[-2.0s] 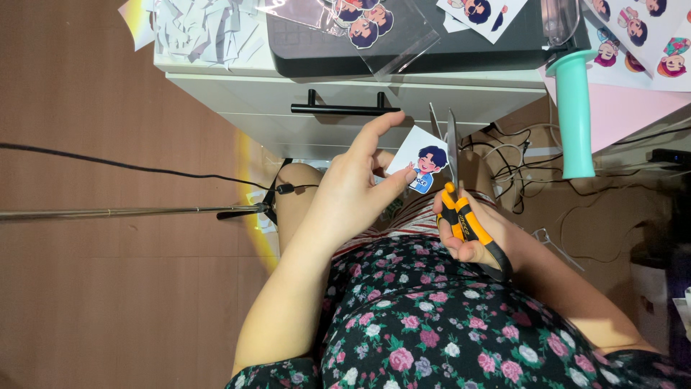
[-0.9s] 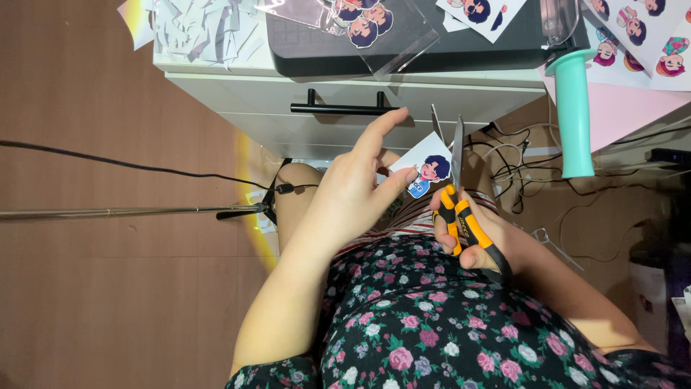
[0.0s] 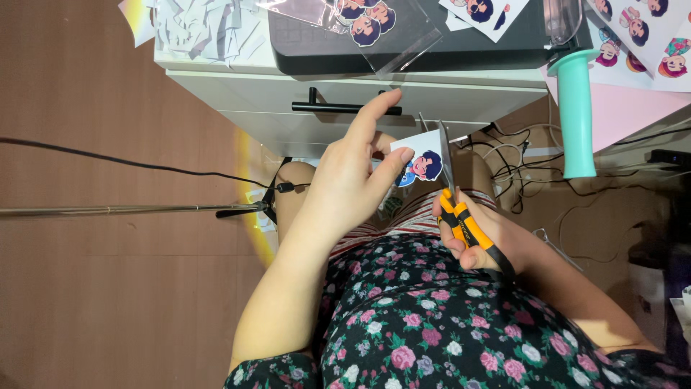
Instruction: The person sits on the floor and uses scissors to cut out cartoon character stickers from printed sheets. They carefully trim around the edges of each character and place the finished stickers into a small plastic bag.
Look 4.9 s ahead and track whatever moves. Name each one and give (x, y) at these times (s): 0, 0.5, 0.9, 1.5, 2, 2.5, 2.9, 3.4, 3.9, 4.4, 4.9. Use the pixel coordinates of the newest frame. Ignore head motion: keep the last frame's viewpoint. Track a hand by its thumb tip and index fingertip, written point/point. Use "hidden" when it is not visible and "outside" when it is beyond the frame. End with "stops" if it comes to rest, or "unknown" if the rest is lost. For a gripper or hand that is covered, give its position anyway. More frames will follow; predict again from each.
blue-shirt cartoon character sticker: (420, 168) (427, 172) (430, 171) (436, 167) (429, 165) (429, 160) (439, 165) (437, 165) (433, 164) (436, 162) (437, 157)
left hand: (403, 151)/(394, 91) (413, 156)/(408, 90) (414, 154)/(409, 90) (413, 173)/(406, 104) (408, 166)/(399, 98) (407, 152)/(400, 88) (419, 153)/(415, 84) (419, 151)/(421, 85) (420, 146)/(419, 79) (441, 164)/(420, 84) (438, 168)/(409, 95)
right hand: (457, 267)/(432, 202) (473, 278)/(429, 209) (474, 276)/(430, 212) (473, 269)/(433, 210) (460, 266)/(435, 211) (457, 260)/(439, 211) (466, 270)/(433, 204) (463, 271)/(438, 209) (451, 249)/(440, 220) (473, 258)/(438, 216) (471, 257)/(442, 214)

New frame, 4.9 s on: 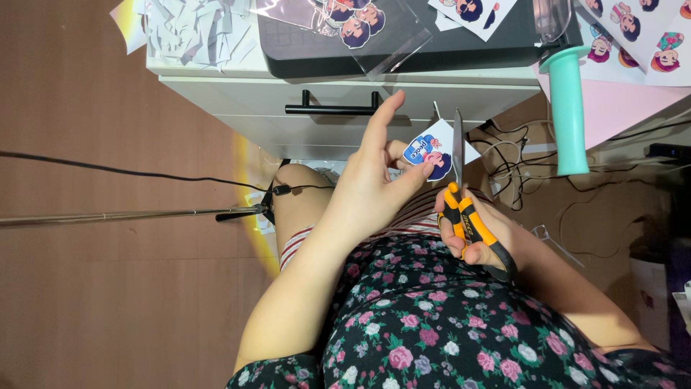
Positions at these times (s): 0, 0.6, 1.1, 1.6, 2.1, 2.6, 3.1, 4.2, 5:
orange and black scissors: (457, 197) (459, 201) (459, 201) (459, 200) (458, 200) (460, 204) (466, 199) (475, 197) (473, 195)
blue-shirt cartoon character sticker: (429, 157) (438, 159) (442, 153) (444, 150) (443, 147) (454, 158) (457, 155) (465, 158) (465, 160)
left hand: (430, 168)/(399, 95) (433, 169)/(419, 91) (431, 159)/(417, 81) (436, 155)/(423, 81) (430, 156)/(421, 85) (440, 161)/(438, 86) (444, 163)/(438, 90) (450, 156)/(445, 85) (443, 150)/(445, 87)
right hand: (466, 256)/(437, 213) (473, 265)/(432, 210) (467, 266)/(440, 217) (466, 203)/(441, 217) (456, 243)/(442, 220) (482, 269)/(432, 213) (490, 263)/(439, 215) (506, 259)/(447, 214) (494, 257)/(447, 212)

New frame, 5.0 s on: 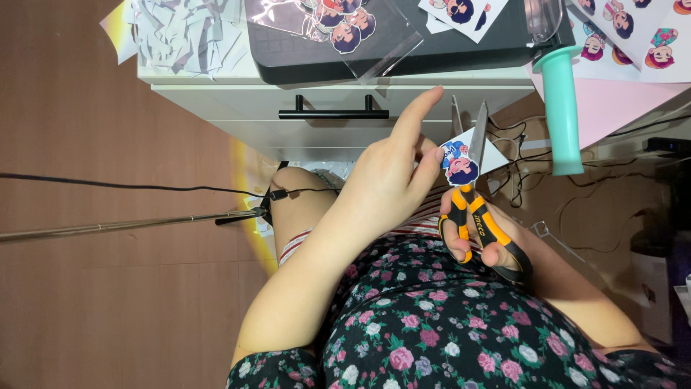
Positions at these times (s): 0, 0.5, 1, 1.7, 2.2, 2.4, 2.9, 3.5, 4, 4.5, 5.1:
blue-shirt cartoon character sticker: (458, 162) (477, 163) (480, 159) (457, 160) (462, 174) (461, 173) (452, 169) (451, 169) (459, 167) (451, 174) (448, 171)
left hand: (436, 152)/(437, 90) (453, 174)/(450, 104) (463, 176)/(454, 105) (432, 156)/(416, 86) (440, 166)/(435, 92) (440, 165)/(435, 89) (436, 154)/(432, 76) (437, 151)/(436, 77) (440, 164)/(436, 88) (439, 164)/(431, 84) (436, 157)/(430, 83)
right hand: (489, 259)/(443, 214) (491, 253)/(443, 196) (479, 253)/(451, 199) (473, 253)/(445, 210) (488, 262)/(440, 206) (489, 263)/(440, 207) (485, 266)/(439, 209) (487, 264)/(443, 214) (484, 255)/(447, 212) (483, 261)/(454, 235) (485, 265)/(439, 212)

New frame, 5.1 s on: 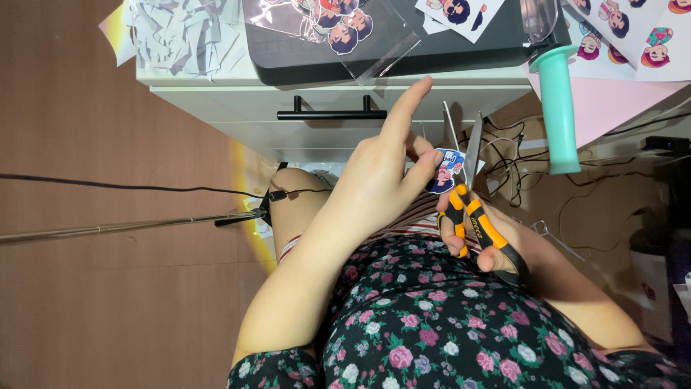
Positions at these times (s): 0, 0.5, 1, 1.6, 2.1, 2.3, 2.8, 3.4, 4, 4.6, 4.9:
orange and black scissors: (464, 199) (468, 195) (467, 194) (462, 200) (464, 199) (462, 202) (464, 202) (470, 195) (470, 194) (462, 197) (461, 175)
blue-shirt cartoon character sticker: (446, 171) (450, 170) (445, 164) (440, 156) (447, 165) (448, 162) (451, 162) (457, 171) (456, 168) (442, 161) (414, 148)
left hand: (434, 156)/(427, 83) (440, 172)/(431, 96) (431, 165)/(423, 86) (426, 152)/(413, 76) (433, 161)/(429, 86) (432, 158)/(426, 83) (435, 157)/(433, 81) (442, 170)/(442, 97) (440, 166)/(437, 94) (426, 156)/(425, 90) (399, 145)/(405, 94)
right hand: (484, 264)/(437, 211) (486, 259)/(442, 211) (478, 255)/(446, 211) (467, 259)/(441, 219) (478, 265)/(435, 208) (475, 268)/(437, 211) (479, 266)/(438, 214) (491, 261)/(444, 213) (485, 260)/(445, 210) (466, 257)/(445, 216) (442, 237)/(441, 167)

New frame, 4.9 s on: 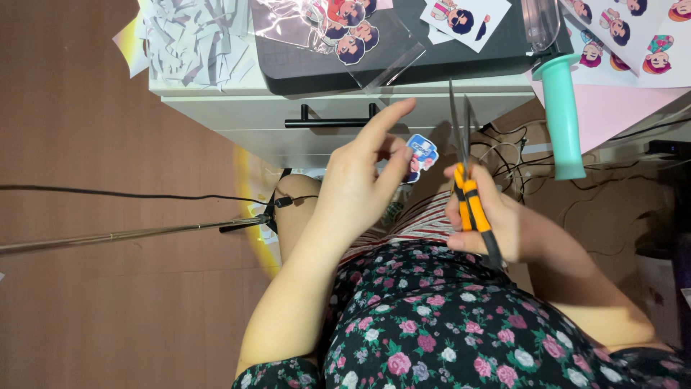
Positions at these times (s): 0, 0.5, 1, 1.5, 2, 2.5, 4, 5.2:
orange and black scissors: (465, 182) (480, 14) (473, 5) stops
blue-shirt cartoon character sticker: (420, 157) (383, 127) (382, 106) (394, 98) (400, 97) (397, 121) (432, 158) (427, 149)
small clear plastic bag of stickers: (356, 36) (356, 36) (356, 36) (356, 36) (353, 46) (368, 101) (386, 143) (395, 145)
left hand: (405, 153)/(411, 104) (370, 124)/(358, 96) (368, 105)/(347, 85) (382, 100)/(363, 87) (336, 99)/(369, 82) (356, 101)/(360, 102) (378, 145)/(361, 124) (386, 147)/(369, 125)
right hand: (448, 243)/(446, 174) (471, 68)/(508, 11) (473, 52)/(492, 20) (410, 114)/(411, 110) (413, 110)/(410, 110) (411, 130)/(411, 132) (447, 161)/(453, 166) (435, 167)/(442, 163)

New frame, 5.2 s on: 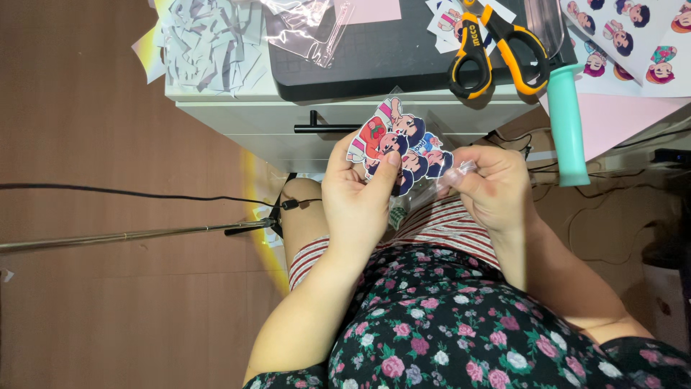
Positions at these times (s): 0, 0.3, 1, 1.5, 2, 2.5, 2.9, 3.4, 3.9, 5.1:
orange and black scissors: (479, 19) (479, 19) (479, 19) (479, 19) (477, 17) (518, 10) (537, 113) (540, 133) (515, 138) (512, 132)
small clear plastic bag of stickers: (402, 150) (406, 149) (405, 146) (364, 51) (379, 43) (357, 45) stops
paper piece with pink-jacket cartoon character: (449, 23) (449, 23) (449, 23) (449, 23) (449, 23) (449, 23) (469, 25) (464, 18) (457, 15) (459, 38)
left hand: (393, 152)/(376, 131) (394, 153)/(377, 133) (394, 150)/(374, 129) (350, 64)/(327, 12) (383, 57)/(360, 2) (440, 65)/(422, 47) (433, 29)/(439, 12) (439, 14)/outside (425, 3)/(425, 6) (428, 30)/(445, 3)
right hand: (440, 172)/(447, 168) (448, 164)/(452, 160) (442, 165)/(449, 156) (485, 87)/(494, 95) (473, 70)/(489, 36) (521, 44)/(566, 17) (542, 190)/(499, 108) (528, 186)/(495, 135) (487, 189)/(478, 136) (514, 176)/(469, 141)

